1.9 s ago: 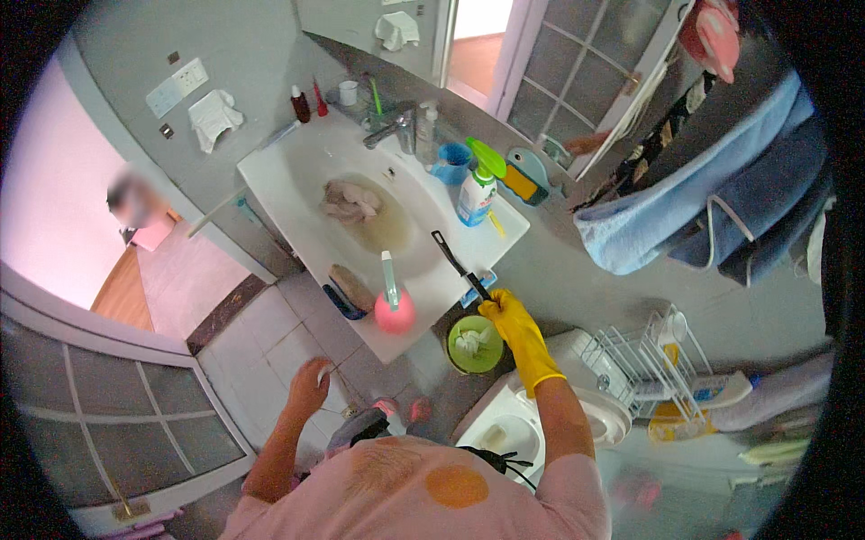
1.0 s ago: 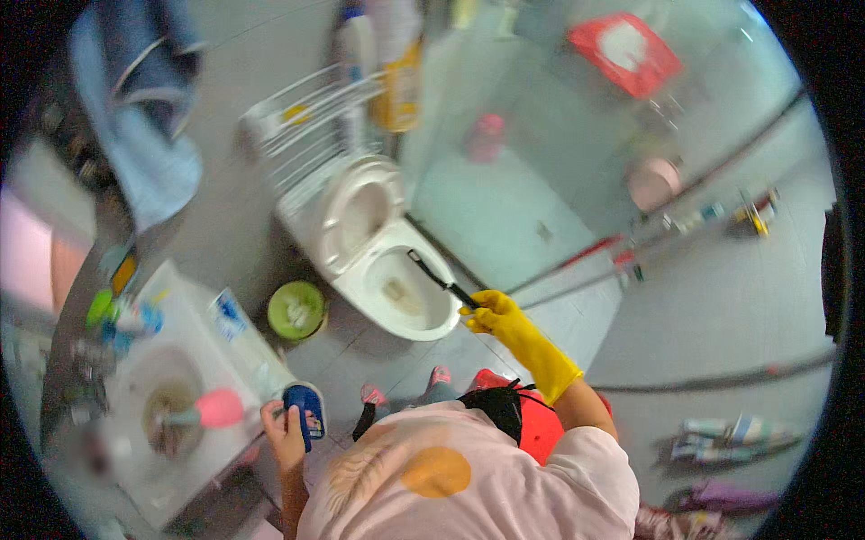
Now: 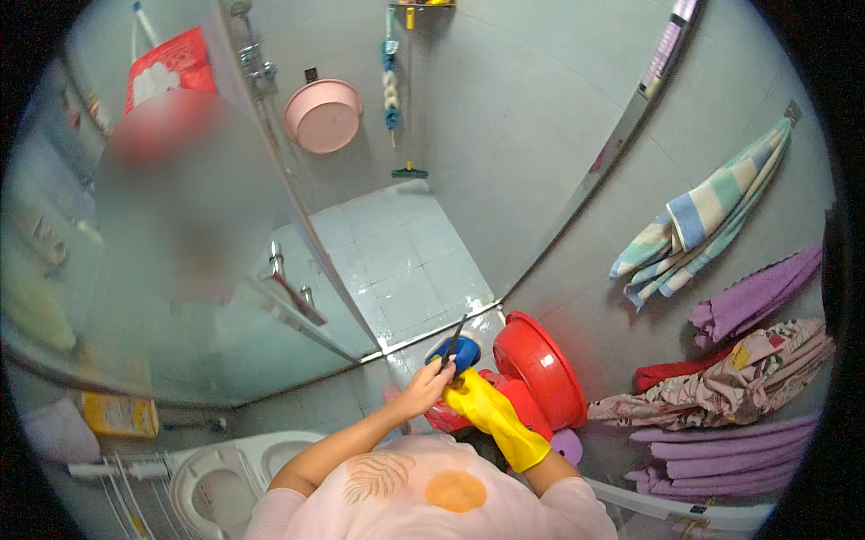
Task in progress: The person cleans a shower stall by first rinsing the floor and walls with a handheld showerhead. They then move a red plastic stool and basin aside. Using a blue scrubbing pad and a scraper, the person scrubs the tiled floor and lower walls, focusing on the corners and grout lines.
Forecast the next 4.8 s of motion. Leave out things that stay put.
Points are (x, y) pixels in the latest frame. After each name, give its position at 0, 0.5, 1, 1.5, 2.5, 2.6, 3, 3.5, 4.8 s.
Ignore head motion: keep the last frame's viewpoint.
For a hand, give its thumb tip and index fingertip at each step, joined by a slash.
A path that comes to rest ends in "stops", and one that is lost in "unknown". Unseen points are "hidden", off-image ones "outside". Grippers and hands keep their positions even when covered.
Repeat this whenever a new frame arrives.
blue scrubbing pad with handle: (457, 354) (461, 281) (428, 221) (469, 176) (429, 202) (425, 214) (427, 229) (447, 283) (481, 167)
thin black crevice brush: (451, 346) (446, 273) (403, 230) (425, 183) (422, 183) (424, 196) (432, 227) (414, 222) (446, 231)
left hand: (449, 365)/(453, 366) (442, 289)/(438, 296) (414, 223)/(418, 229) (432, 187)/(433, 197) (414, 186)/(422, 183) (415, 196)/(424, 192) (425, 227)/(432, 226) (411, 224)/(413, 225) (439, 233)/(439, 232)
right hand: (443, 388)/(441, 375) (447, 306)/(450, 303) (452, 224)/(441, 234) (469, 172)/(465, 179) (435, 206)/(433, 208) (431, 222)/(427, 221) (428, 232)/(437, 233) (449, 278)/(453, 285) (470, 170)/(484, 171)

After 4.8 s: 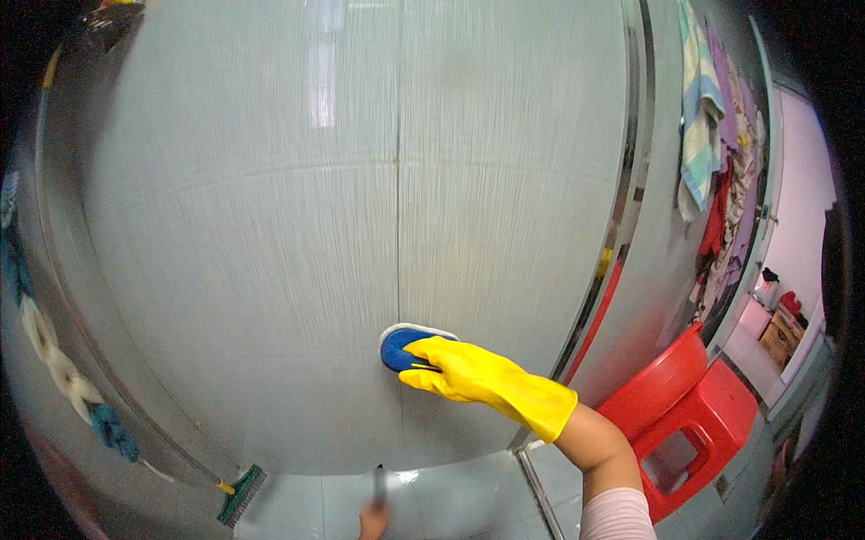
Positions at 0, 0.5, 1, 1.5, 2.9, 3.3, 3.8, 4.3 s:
blue scrubbing pad with handle: (411, 348) (415, 439) (457, 468) (470, 432) (461, 467) (455, 492) (479, 469) (494, 442)
thin black crevice brush: (380, 491) (372, 504) (362, 509) (357, 514) hidden hidden hidden hidden
left hand: (382, 503)/(377, 503) (382, 506)/(381, 510) (369, 513)/(367, 517) (366, 525)/(366, 523) outside outside stops
right hand: (406, 378)/(409, 350) (412, 452)/(419, 440) (463, 458)/(456, 466) (495, 432)/(478, 430) (474, 454)/(463, 455) (457, 485)/(465, 479) (472, 472)/(477, 463) (510, 445)/(497, 437)

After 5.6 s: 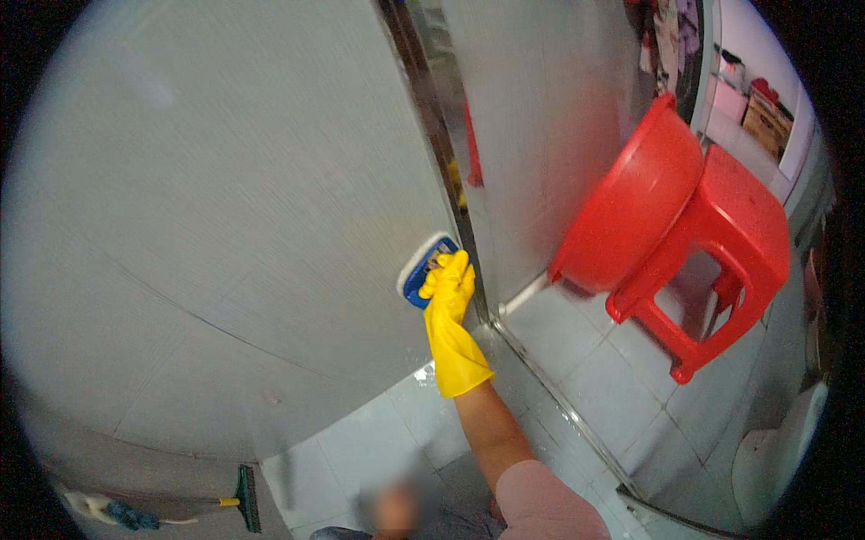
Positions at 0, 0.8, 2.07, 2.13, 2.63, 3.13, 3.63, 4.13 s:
blue scrubbing pad with handle: (427, 270) (185, 208) hidden hidden hidden (203, 365) (137, 307) (226, 412)
thin black crevice brush: hidden (402, 434) hidden hidden (363, 433) (321, 463) (322, 518) (257, 508)
left hand: (406, 490)/(399, 481) (388, 448)/(388, 441) unknown
right hand: (466, 247)/(445, 252) (182, 232)/(194, 186) unknown

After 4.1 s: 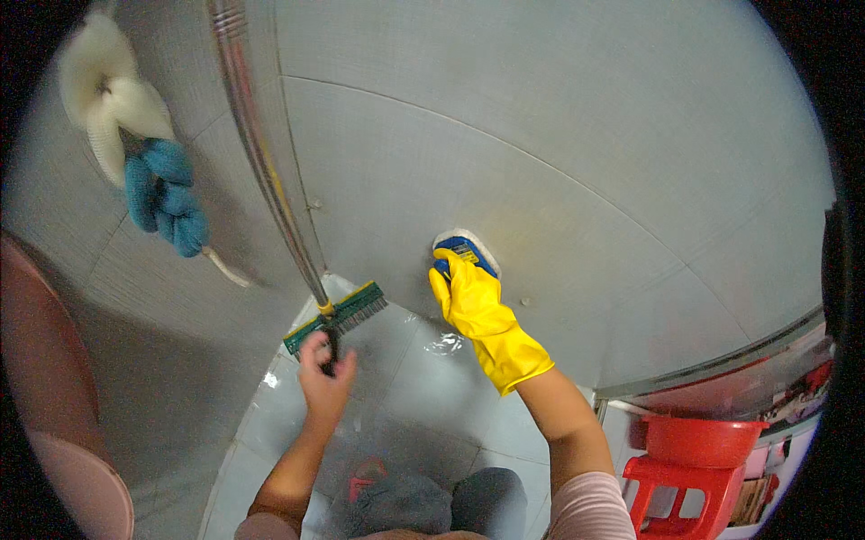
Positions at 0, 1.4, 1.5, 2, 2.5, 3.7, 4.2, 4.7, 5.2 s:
blue scrubbing pad with handle: (465, 255) (405, 208) (429, 244) (443, 248) (427, 276) (159, 490) (178, 488) (162, 528) (162, 537)
thin black crevice brush: (331, 354) (289, 402) (302, 434) outside outside outside outside outside outside
left hand: (348, 357)/(326, 337) (291, 414)/(281, 392) (304, 447)/(297, 431) outside outside outside outside outside outside
right hand: (440, 275)/(445, 259) (375, 227)/(378, 204) (407, 261)/(407, 242) (424, 266)/(424, 249) (414, 283)/(416, 271) (173, 503)/(166, 495) (187, 498)/(179, 491) (173, 538)/(168, 532) outside/(170, 539)

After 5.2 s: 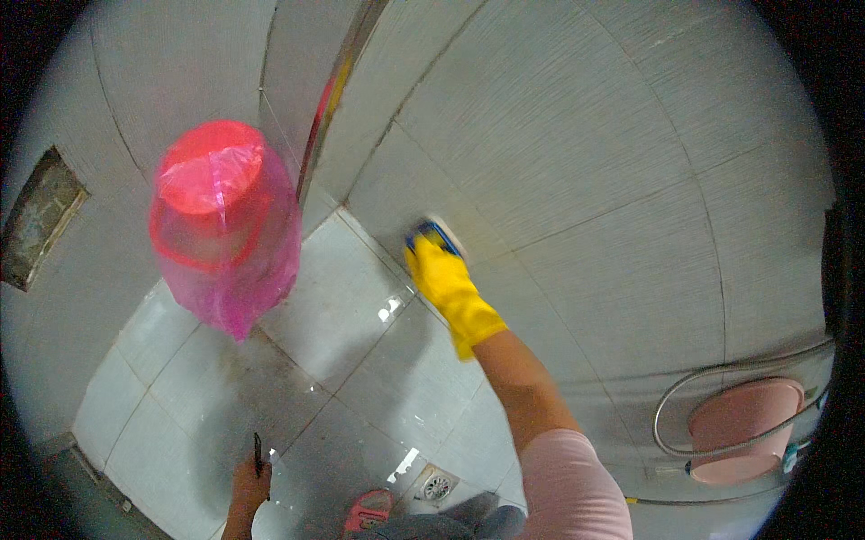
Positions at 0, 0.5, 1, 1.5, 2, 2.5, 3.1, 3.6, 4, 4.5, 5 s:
blue scrubbing pad with handle: (434, 242) (462, 329) (535, 386) (473, 333) (508, 355) (560, 415) (560, 375) (783, 316) (709, 278) (554, 303) (344, 461)
thin black crevice brush: (258, 459) (281, 457) (297, 463) (295, 467) (326, 468) (373, 515) (393, 508) (350, 495) (319, 502) (286, 539) (314, 469)
left hand: (267, 465)/(260, 466) (290, 458)/(286, 458) (309, 466)/(303, 469) (307, 467)/(302, 473) (338, 469)/(331, 473) (385, 508)/(381, 512) (406, 512)/(398, 503) (363, 495)/(357, 481) (337, 512)/(318, 499) outside/(284, 535) (333, 473)/(330, 452)
right hand: (409, 254)/(419, 250) (443, 339)/(446, 334) (518, 393)/(521, 387) (457, 335)/(457, 336) (494, 361)/(494, 355) (551, 416)/(551, 410) (542, 385)/(544, 372) (769, 321)/(782, 313) (695, 295)/(709, 273) (550, 300)/(558, 284) (350, 458)/(333, 437)

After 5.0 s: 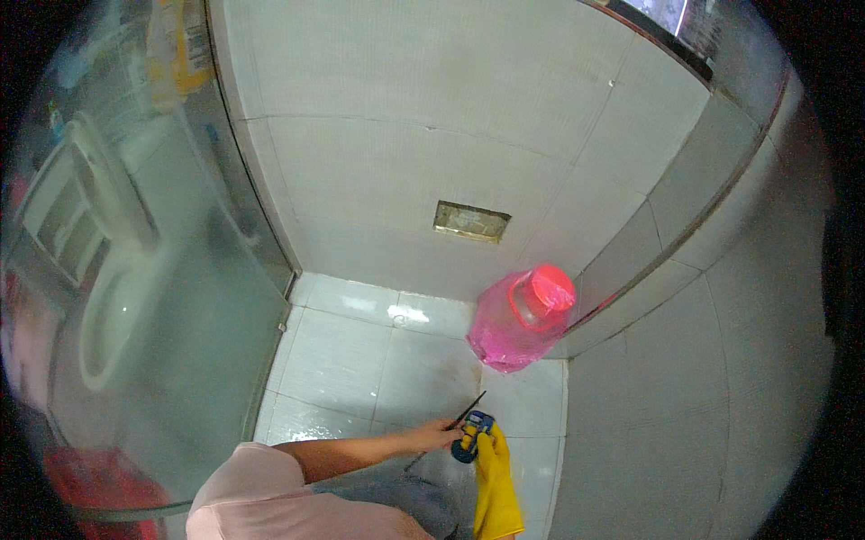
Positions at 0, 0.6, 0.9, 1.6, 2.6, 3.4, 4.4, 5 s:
blue scrubbing pad with handle: (473, 435) (418, 400) (417, 378) (429, 273) (359, 192) (395, 344) (319, 183) (340, 232)
thin black crevice brush: (450, 427) (441, 403) (369, 368) (352, 347) (348, 400) (366, 408) (345, 379) (314, 382)
left hand: (461, 434)/(464, 432) (435, 421)/(429, 392) (376, 377)/(377, 367) (359, 353)/(361, 347) (350, 405)/(350, 397) (362, 417)/(364, 404) (337, 386)/(344, 377) (313, 384)/(322, 376)
right hand: (480, 435)/(484, 421) (428, 398)/(431, 388) (421, 367)/(423, 360) (413, 284)/(419, 275) (351, 210)/(357, 195) (390, 331)/(392, 338) (312, 204)/(316, 189) (330, 251)/(337, 238)

